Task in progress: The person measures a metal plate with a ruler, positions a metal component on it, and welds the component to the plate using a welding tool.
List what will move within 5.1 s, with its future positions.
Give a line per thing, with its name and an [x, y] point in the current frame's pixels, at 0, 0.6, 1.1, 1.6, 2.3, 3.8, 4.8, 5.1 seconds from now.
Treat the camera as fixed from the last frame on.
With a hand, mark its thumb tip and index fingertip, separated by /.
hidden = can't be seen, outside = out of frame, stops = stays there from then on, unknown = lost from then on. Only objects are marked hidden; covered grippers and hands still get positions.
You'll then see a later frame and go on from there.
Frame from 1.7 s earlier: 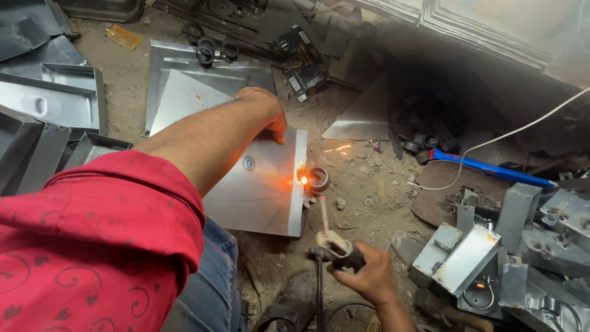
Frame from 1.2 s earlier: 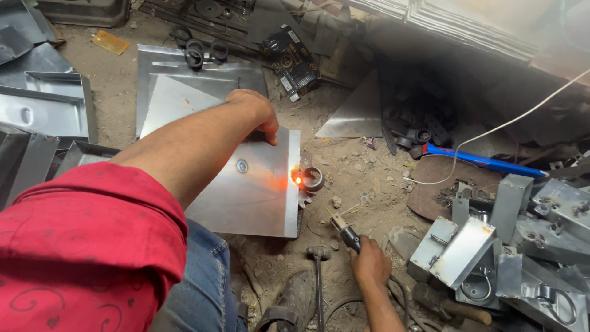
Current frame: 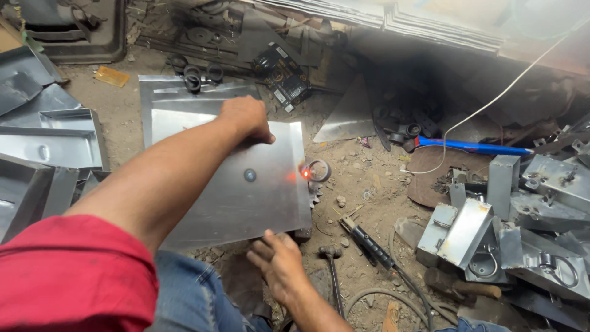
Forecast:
square metal plate with welded ring: [245, 176] [284, 222] [292, 253] [294, 243] [272, 228] [222, 179] stops
small metal hammer: [333, 271] hidden hidden hidden hidden [327, 272] [314, 231] [310, 241]
left hand: [272, 143]/[255, 120] [249, 175]/[236, 172] [235, 217]/[235, 220] [237, 204]/[240, 206] [166, 198]/[218, 199] [195, 174]/[204, 162] [192, 177]/[202, 154] [197, 179]/[205, 146]
right hand: [269, 231]/[264, 231] [347, 200]/[346, 204] [343, 223]/[338, 226] [344, 217]/[339, 218] [331, 221]/[326, 224] [330, 279]/[331, 273] [320, 211]/[320, 202] [314, 216]/[317, 210]

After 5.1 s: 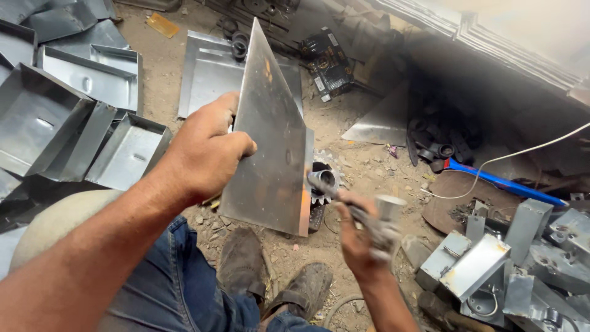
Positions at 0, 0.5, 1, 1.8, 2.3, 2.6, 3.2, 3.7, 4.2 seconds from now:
small metal hammer: [367, 219] [370, 215] [394, 225] [376, 218] [372, 213] [369, 219] [383, 229] [365, 223] [382, 237]
right hand: [338, 205]/[342, 200] [343, 203]/[347, 194] [353, 206]/[355, 199] [344, 202]/[350, 195] [346, 203]/[350, 195] [345, 207]/[346, 198] [345, 202]/[347, 197] [342, 208]/[345, 197] [349, 211]/[350, 199]

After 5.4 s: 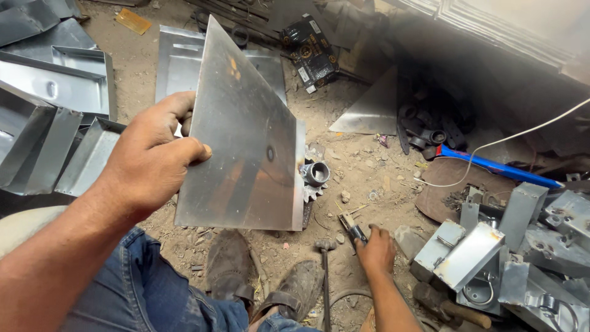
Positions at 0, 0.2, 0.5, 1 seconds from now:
welding electrode holder: [355, 231] [356, 234] [365, 219] [349, 226]
right hand: [357, 239]/[372, 224] [356, 249]/[367, 238] [361, 227]/[374, 217] [330, 238]/[346, 223]

